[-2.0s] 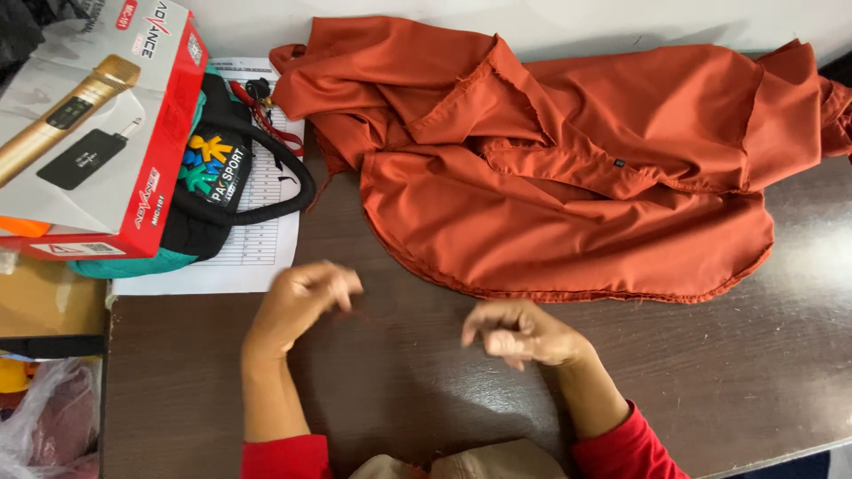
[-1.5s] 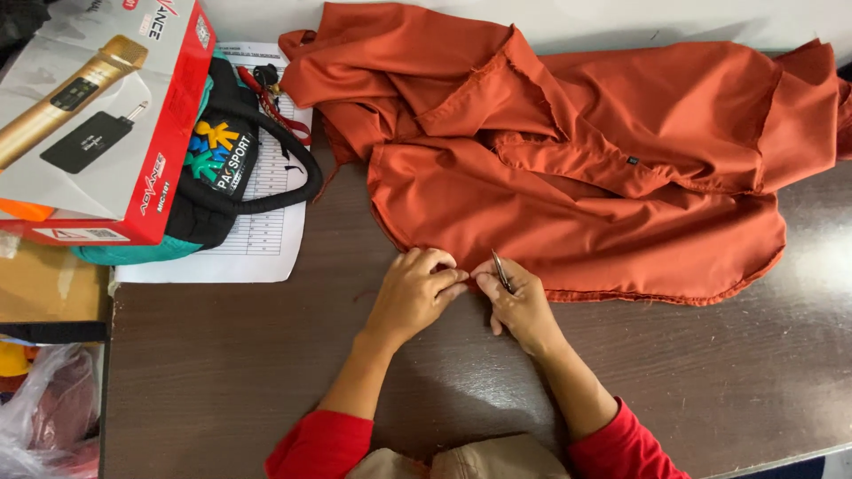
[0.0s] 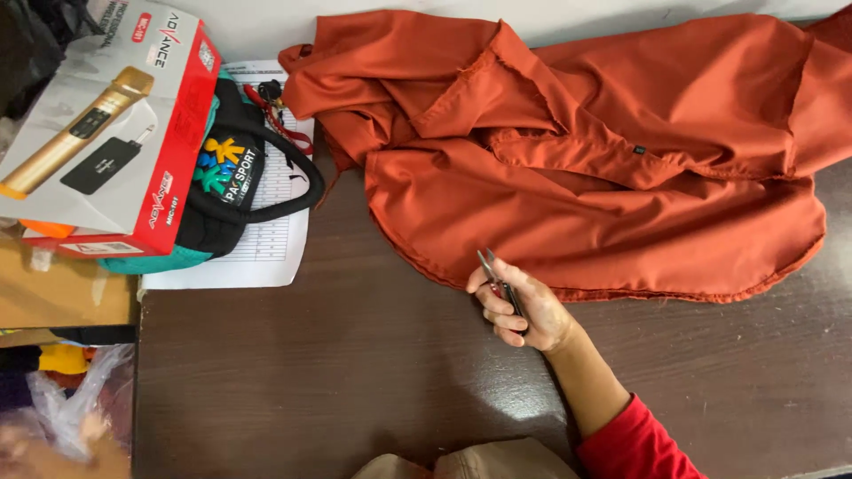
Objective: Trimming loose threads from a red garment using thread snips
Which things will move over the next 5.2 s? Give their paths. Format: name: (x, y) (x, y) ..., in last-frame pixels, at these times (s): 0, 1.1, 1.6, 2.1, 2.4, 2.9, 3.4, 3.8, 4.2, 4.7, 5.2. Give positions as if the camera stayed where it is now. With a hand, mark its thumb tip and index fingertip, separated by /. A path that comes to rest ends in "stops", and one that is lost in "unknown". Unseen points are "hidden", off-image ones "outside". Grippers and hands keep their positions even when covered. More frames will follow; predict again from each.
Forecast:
rust-red garment: (586, 153) (538, 173) (528, 166) (528, 168) (525, 167) (526, 175) stops
black-handled thread snips: (502, 285) (597, 353) (577, 319) (547, 307) (551, 295) (579, 316) (582, 365) (554, 358) (550, 350) (564, 362) (558, 347)
right hand: (500, 263)/(472, 284) (584, 345)/(583, 324) (561, 320)/(566, 299) (538, 313)/(539, 297) (550, 302)/(548, 287) (562, 311)/(567, 299) (567, 367)/(583, 333) (546, 355)/(552, 335) (548, 352)/(550, 330) (549, 353)/(562, 331) (541, 347)/(554, 319)

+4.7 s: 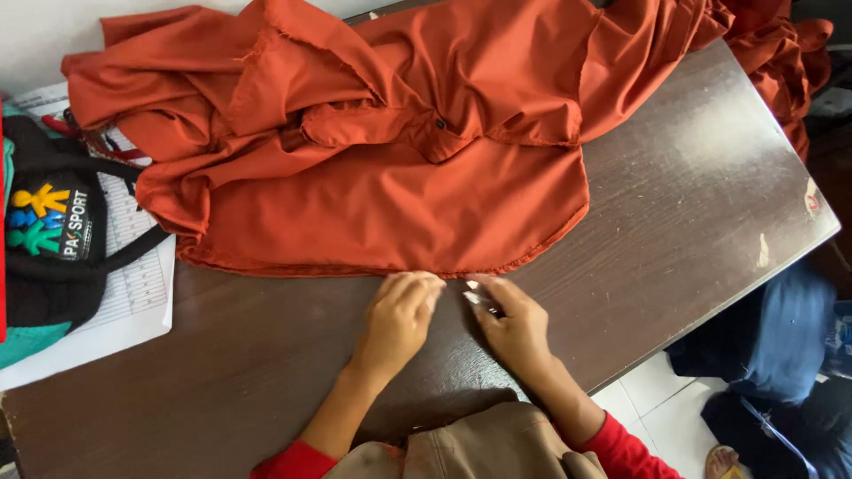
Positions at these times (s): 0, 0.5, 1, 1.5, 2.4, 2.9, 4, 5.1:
rust-red garment: (401, 134) (400, 134) (398, 136) (399, 136) (401, 136) (382, 149) (362, 160) (380, 159)
black-handled thread snips: (485, 301) (474, 289) (449, 290) (447, 289) (561, 287) (539, 291) (504, 283) (467, 334)
left hand: (439, 294)/(446, 289) (434, 274)/(433, 271) (429, 274)/(427, 271) (429, 274)/(425, 273) (397, 272)/(400, 243) (264, 263)/(268, 238) (456, 254)/(462, 241) (418, 234)/(419, 232)
right hand: (470, 298)/(474, 273) (460, 294)/(463, 265) (448, 295)/(441, 275) (449, 292)/(446, 289) (536, 285)/(542, 261) (526, 294)/(524, 275) (481, 271)/(485, 257) (438, 335)/(441, 336)

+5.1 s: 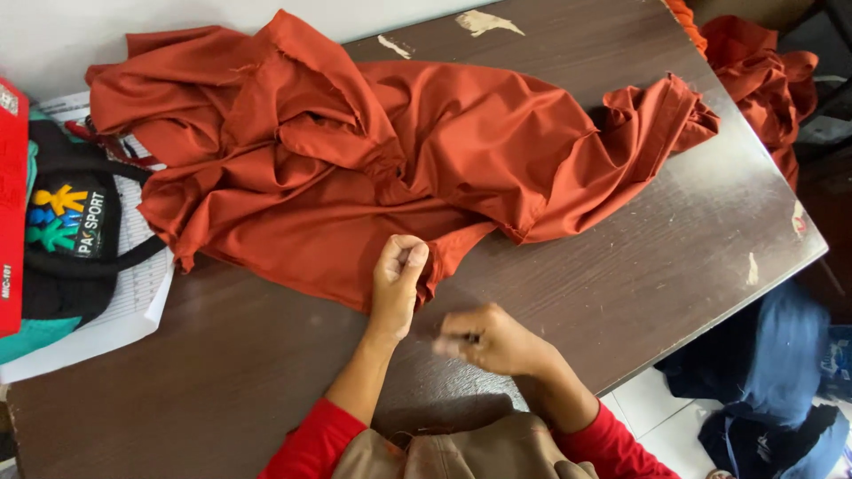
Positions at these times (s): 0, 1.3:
rust-red garment: (386, 170) (360, 164)
black-handled thread snips: (466, 339) (305, 258)
left hand: (420, 243)/(422, 241) (273, 249)/(265, 243)
right hand: (438, 340)/(441, 341) (309, 262)/(297, 238)

